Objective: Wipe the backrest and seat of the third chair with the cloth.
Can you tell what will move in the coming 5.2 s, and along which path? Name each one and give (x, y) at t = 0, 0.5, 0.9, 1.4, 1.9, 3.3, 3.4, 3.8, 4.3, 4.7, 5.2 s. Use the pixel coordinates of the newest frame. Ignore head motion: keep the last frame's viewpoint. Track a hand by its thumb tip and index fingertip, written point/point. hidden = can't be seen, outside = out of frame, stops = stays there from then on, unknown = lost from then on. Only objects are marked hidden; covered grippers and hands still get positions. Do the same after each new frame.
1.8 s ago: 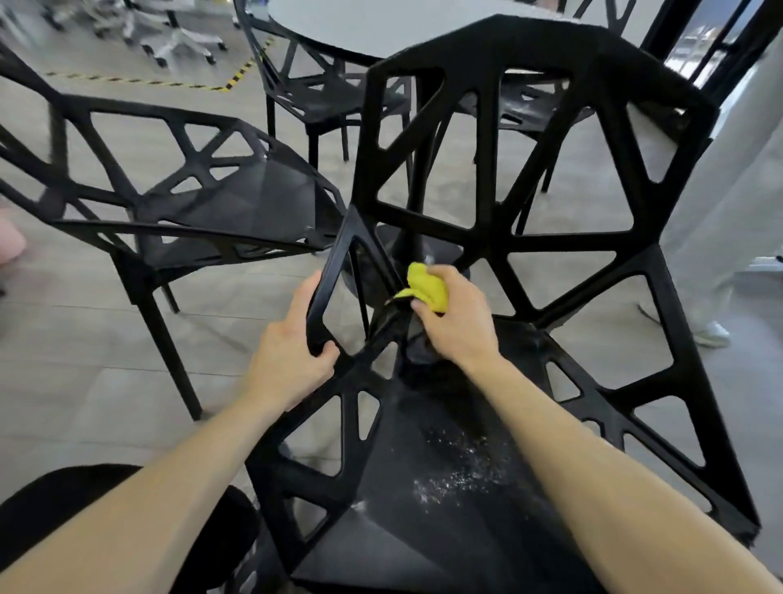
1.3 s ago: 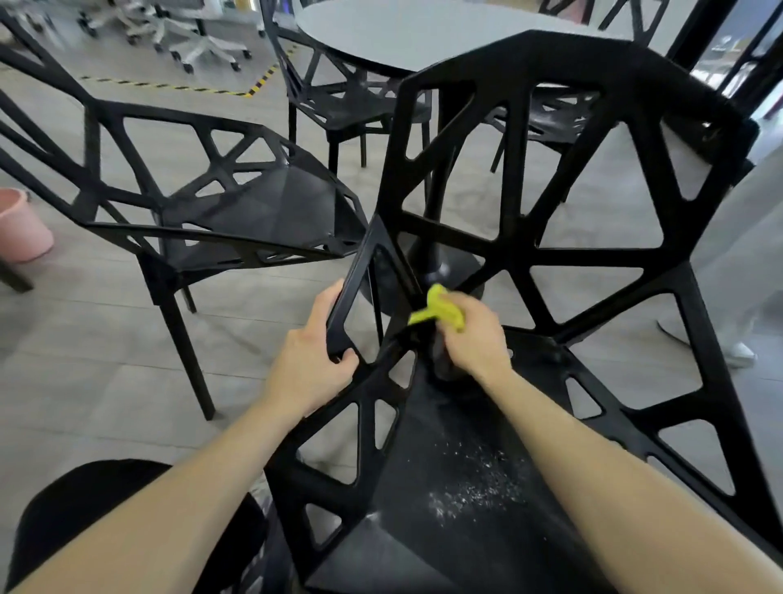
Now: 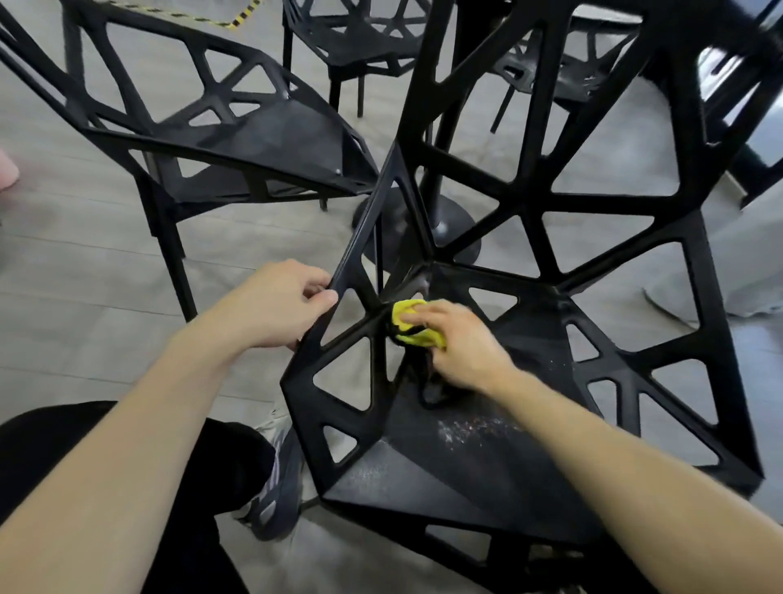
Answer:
yellow and grey cleaning cloth: (416, 331) (424, 299) (431, 276) (388, 293) (367, 333) (346, 362) (366, 315) (361, 339) (399, 335) (349, 346) (320, 363)
left hand: (327, 288)/(331, 302) (322, 287)/(314, 297) (321, 288)/(314, 304) (321, 290)/(320, 304) (325, 293)/(323, 312) (273, 404)/(299, 371) (269, 401)/(303, 366) (249, 379)/(302, 362) (283, 359)/(285, 360) (282, 360)/(284, 359) (274, 350)/(289, 358)
right hand: (441, 345)/(404, 311) (448, 324)/(420, 284) (435, 300)/(427, 264) (382, 296)/(384, 287) (369, 318)/(368, 299) (325, 389)/(337, 330) (350, 317)/(373, 275) (335, 362)/(353, 320) (377, 342)/(401, 322) (335, 371)/(356, 337) (305, 366)/(329, 320)

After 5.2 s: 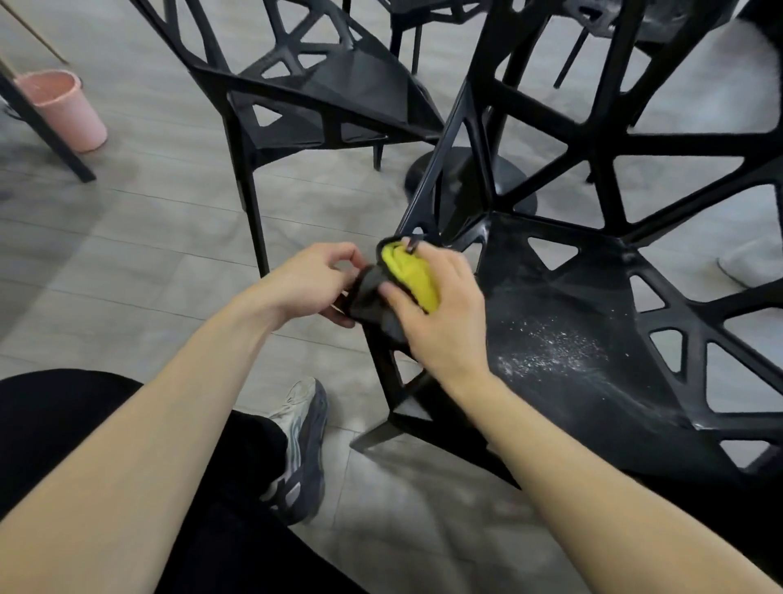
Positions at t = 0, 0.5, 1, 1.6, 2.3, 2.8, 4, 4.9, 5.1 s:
yellow and grey cleaning cloth: (399, 282) (376, 324) (421, 340) (453, 327) (589, 260) outside (738, 229) (675, 319) (657, 300)
left hand: (353, 274)/(366, 282) (350, 266)/(365, 278) (373, 272)/(383, 271) (436, 280)/(418, 279) (585, 246)/(578, 194) outside/(773, 274) (614, 255)/(624, 212) (547, 273)/(554, 249) (509, 264)/(510, 242)
right hand: (386, 283)/(408, 244) (366, 354)/(360, 318) (416, 364)/(416, 327) (473, 312)/(471, 293) (631, 266)/(656, 273) outside (770, 209)/(770, 230) (655, 354)/(650, 348) (629, 320)/(626, 293)

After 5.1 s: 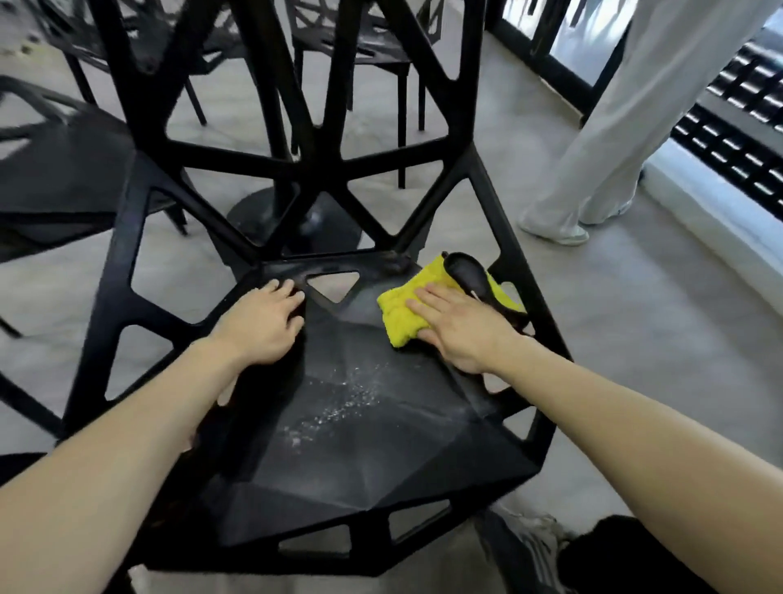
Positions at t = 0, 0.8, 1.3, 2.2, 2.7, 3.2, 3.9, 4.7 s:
yellow and grey cleaning cloth: (436, 300) (289, 376) (288, 312) (313, 363) (243, 516) (290, 445) (421, 409) (278, 486)
left hand: (297, 313)/(298, 287) (226, 353)/(226, 341) (187, 362)/(188, 349) (186, 436)/(186, 387) (176, 425)/(190, 383) (175, 426)/(191, 388) (172, 435)/(181, 433) (238, 394)/(242, 364)
right hand: (416, 329)/(414, 300) (288, 403)/(270, 367) (281, 323)/(282, 291) (285, 382)/(285, 347) (220, 577)/(196, 515) (273, 464)/(278, 404) (388, 432)/(407, 396) (255, 518)/(254, 448)

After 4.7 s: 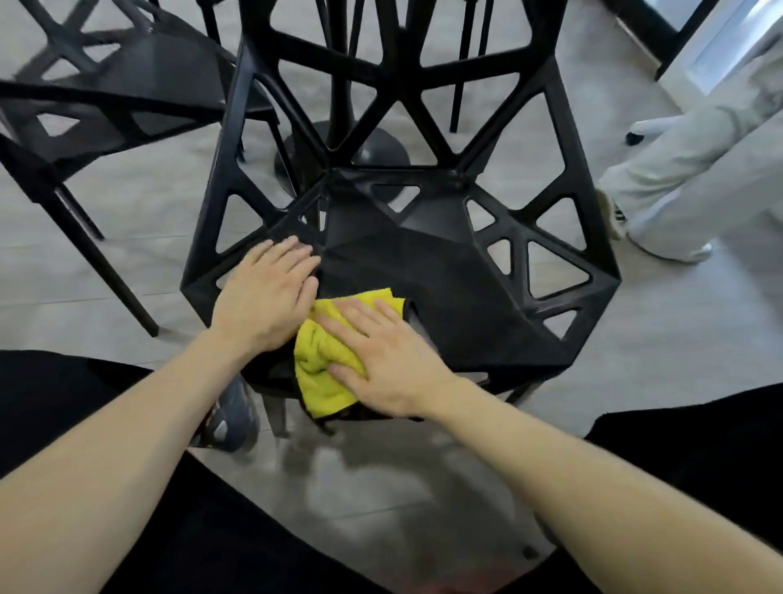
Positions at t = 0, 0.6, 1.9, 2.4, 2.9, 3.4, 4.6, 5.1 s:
yellow and grey cleaning cloth: (346, 352) (434, 289) (349, 206) (373, 337) (419, 265) (463, 332) (547, 274) (464, 280)
black plastic lattice chair: (398, 220) (398, 220) (398, 220) (398, 220) (408, 204) (431, 231) (473, 181) (473, 176)
left hand: (313, 278)/(312, 258) (312, 287)/(313, 261) (322, 294)/(309, 269) (325, 283)/(312, 264) (344, 280)/(327, 261) (386, 320)/(362, 295) (365, 209)/(359, 204) (356, 201)/(353, 207)
right hand: (329, 369)/(326, 321) (418, 297)/(418, 263) (350, 217)/(351, 184) (354, 351)/(360, 307) (394, 271)/(404, 240) (439, 336)/(441, 293) (523, 263)/(542, 244) (442, 288)/(458, 253)

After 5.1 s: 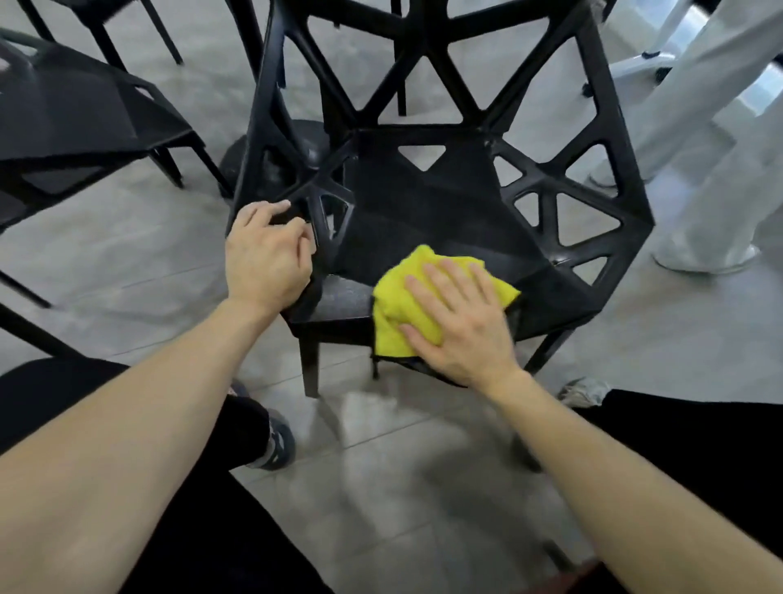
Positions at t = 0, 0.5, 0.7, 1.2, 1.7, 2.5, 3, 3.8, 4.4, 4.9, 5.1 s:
yellow and grey cleaning cloth: (431, 303) (379, 310) (560, 294) (539, 299) (536, 282) (502, 242) (545, 251) (522, 216) (478, 176) (452, 167) (413, 168)
black plastic lattice chair: (423, 179) (424, 180) (424, 181) (429, 178) (429, 178) (429, 178) (429, 178) (429, 175) (427, 173) (420, 165) (420, 163)
left hand: (297, 235)/(296, 240) (302, 240)/(289, 257) (296, 239)/(286, 250) (400, 238)/(393, 219) (415, 249)/(411, 222) (416, 251)/(413, 223) (420, 250)/(418, 224) (411, 242)/(404, 222) (361, 245)/(346, 242) (294, 225)/(300, 220) (292, 225)/(299, 214)
right hand: (409, 315)/(419, 273) (352, 338)/(355, 293) (533, 301)/(551, 266) (523, 308)/(526, 266) (517, 289)/(530, 252) (464, 246)/(483, 215) (514, 258)/(513, 230) (488, 232)/(488, 198) (454, 201)/(454, 163) (426, 192)/(425, 156) (387, 177)/(393, 150)

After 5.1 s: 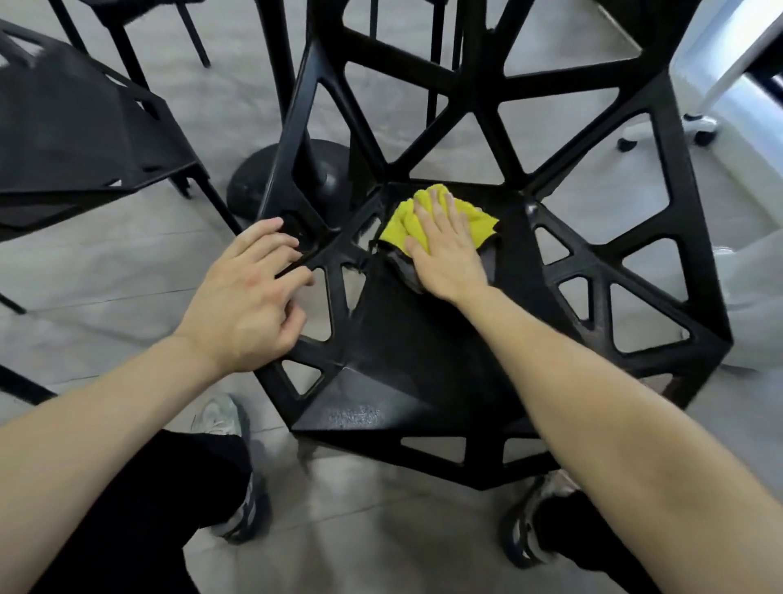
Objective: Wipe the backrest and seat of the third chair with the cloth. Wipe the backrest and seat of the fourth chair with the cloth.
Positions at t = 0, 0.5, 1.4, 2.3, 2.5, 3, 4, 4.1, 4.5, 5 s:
yellow and grey cleaning cloth: (437, 233) (496, 292) (574, 389) (594, 377) (580, 345) (548, 269) outside outside outside outside
black plastic lattice chair: (448, 238) (452, 248) (456, 255) (497, 241) (518, 212) (539, 140) outside outside outside outside
left hand: (290, 297)/(300, 281) (292, 293)/(301, 271) (282, 346)/(271, 285) (302, 319)/(322, 330) (317, 254)/(333, 273) (349, 199)/(335, 205) outside outside outside outside
right hand: (407, 240)/(417, 208) (454, 294)/(482, 254) (541, 368)/(567, 344) (566, 373)/(579, 338) (551, 336)/(565, 308) (536, 263)/(553, 232) outside outside outside outside

